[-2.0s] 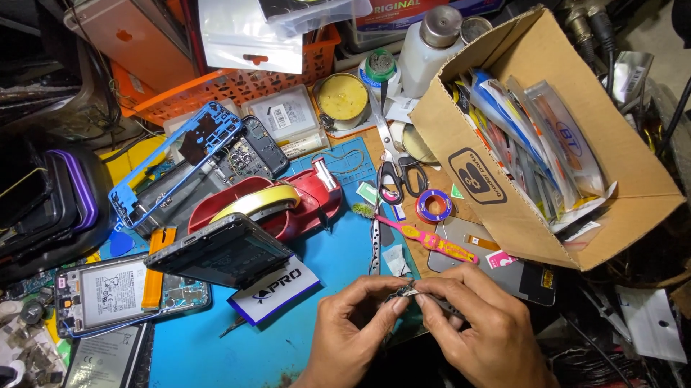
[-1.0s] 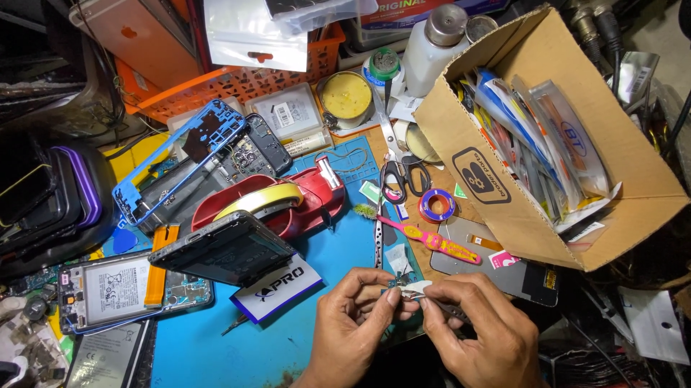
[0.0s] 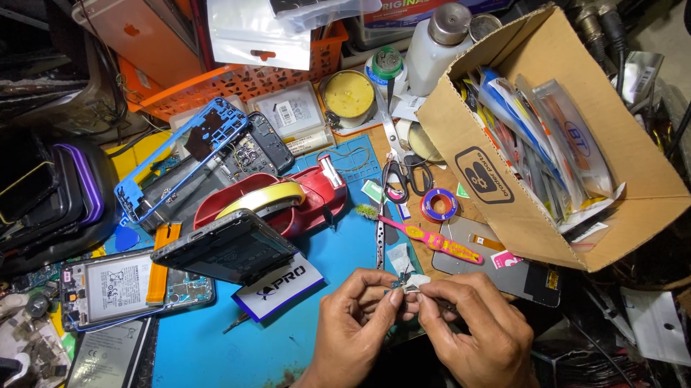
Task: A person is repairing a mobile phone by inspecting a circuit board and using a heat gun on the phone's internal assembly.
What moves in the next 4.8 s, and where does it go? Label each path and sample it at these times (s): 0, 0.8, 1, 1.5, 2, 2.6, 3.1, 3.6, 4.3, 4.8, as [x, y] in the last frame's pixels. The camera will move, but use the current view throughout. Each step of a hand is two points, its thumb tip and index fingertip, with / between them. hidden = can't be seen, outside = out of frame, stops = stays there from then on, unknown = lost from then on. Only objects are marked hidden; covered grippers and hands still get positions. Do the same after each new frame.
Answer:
small circuit board: [401, 282] [401, 287] [402, 289] [403, 289] [398, 290] [400, 288] [399, 290] [399, 294] [396, 294] [389, 293]
small white tissue wad: [417, 281] [416, 280] [415, 281] [414, 279] [411, 283] [412, 278] [410, 283] [412, 286] [417, 241] [405, 233]
gray perforated tweezers: [448, 306] [450, 307] [453, 311] [453, 311] [447, 312] [450, 305] [447, 310] [450, 309] [453, 259] [441, 262]
left hand: [401, 295]/[399, 285] [398, 293]/[403, 292] [399, 294]/[405, 292] [400, 292]/[403, 295] [396, 291]/[401, 292] [397, 293]/[402, 295] [396, 291]/[401, 292] [399, 292]/[404, 293] [387, 283]/[393, 288] [380, 279]/[391, 272]
right hand: [427, 291]/[425, 290] [424, 286]/[425, 286] [423, 288]/[426, 288] [423, 287]/[425, 285] [423, 292]/[420, 288] [423, 285]/[424, 283] [421, 292]/[420, 291] [422, 293]/[421, 292] [427, 247]/[424, 234] [415, 238]/[409, 228]

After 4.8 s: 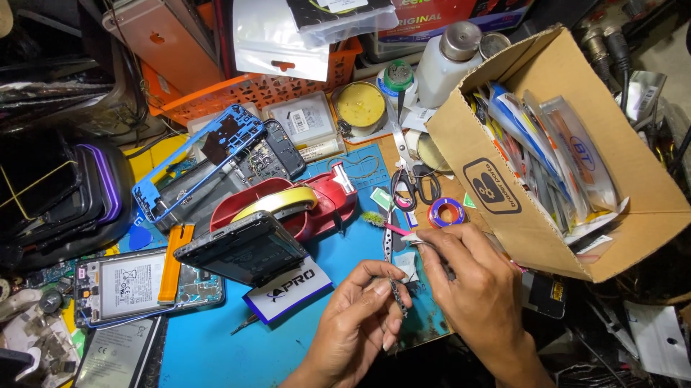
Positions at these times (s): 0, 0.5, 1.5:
small white tissue wad: [412, 239] [392, 239] [392, 239]
gray perforated tweezers: [447, 268] [426, 258] [426, 258]
left hand: [389, 282]/[400, 277] [389, 279]/[391, 285] [405, 292]/[409, 291]
right hand: [424, 244]/[419, 233] [470, 281]/[467, 271] outside

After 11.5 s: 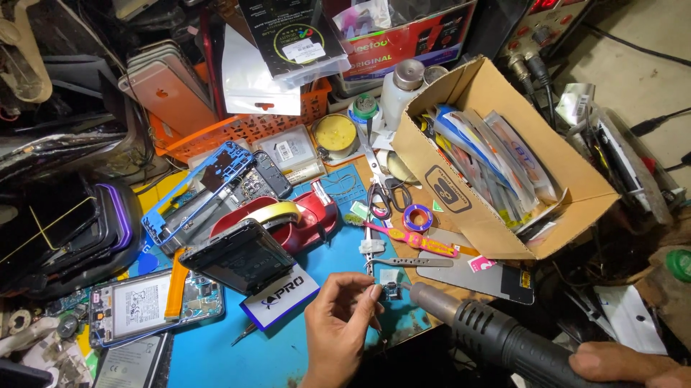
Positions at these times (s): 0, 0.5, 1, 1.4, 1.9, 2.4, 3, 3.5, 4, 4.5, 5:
small circuit board: [387, 291] [387, 288] [378, 289] [369, 293] [359, 292] [366, 295] [368, 298] [314, 338] [233, 350] [228, 347] [228, 347]
black heat gun: hidden hidden [655, 235] outside hidden hidden [624, 29] stops
thin twisted wire: hidden hidden hidden hidden [376, 332] [376, 332] [376, 332] [376, 332] [376, 332] [376, 332] [367, 311]
left hand: [379, 289]/[374, 282] [382, 293]/[378, 288] [371, 294]/[378, 286] [375, 297]/[377, 287] [370, 295]/[369, 284] [374, 299]/[369, 289] [368, 301]/[370, 294] [308, 337]/[308, 328] [235, 345]/[232, 335] [221, 346]/[213, 331] [318, 362]/[321, 352]

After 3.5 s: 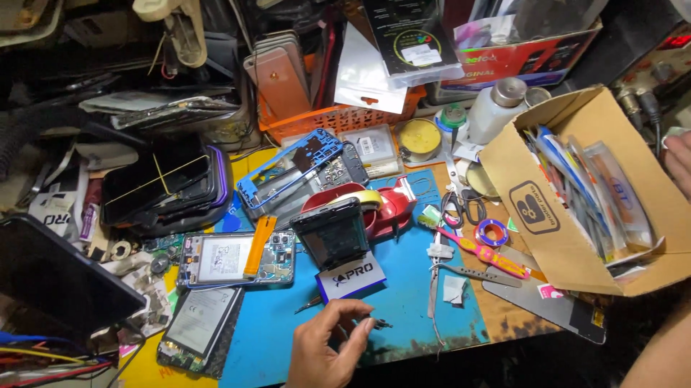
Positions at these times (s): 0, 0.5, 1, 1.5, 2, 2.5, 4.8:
small circuit board: [378, 323] [298, 317] stops
thin twisted wire: [436, 329] [436, 329] [436, 329] [429, 310] [412, 313] [424, 314] [400, 288]
left hand: [372, 321]/[371, 313] [299, 314]/[297, 304] [290, 311]/[285, 296] [379, 347]/[382, 338] [405, 341]/[407, 301] [398, 309]/[404, 293] [417, 329]/[415, 332]

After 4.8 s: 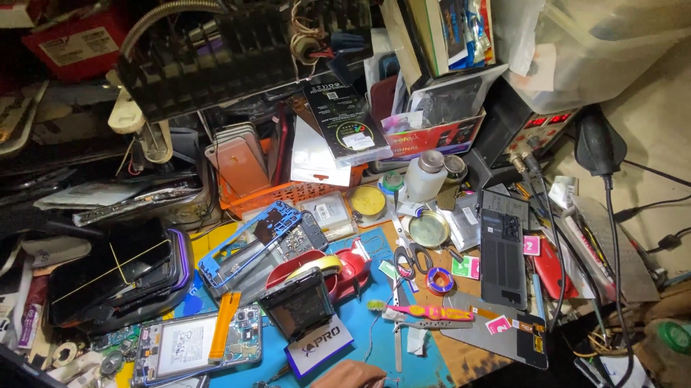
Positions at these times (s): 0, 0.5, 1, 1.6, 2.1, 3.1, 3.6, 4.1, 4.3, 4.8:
thin twisted wire: [370, 343] [371, 342] [366, 361] [346, 377] [327, 383] outside outside [284, 371] [280, 361] [289, 330]
pink and yellow toothbrush: [424, 311] [424, 311] [424, 311] [452, 308] [429, 300] stops
left hand: [391, 384]/[390, 387] [386, 372]/[389, 372] [379, 386]/[382, 378] outside outside outside outside [279, 372]/[289, 374] [281, 373]/[286, 368] [286, 337]/[290, 331]

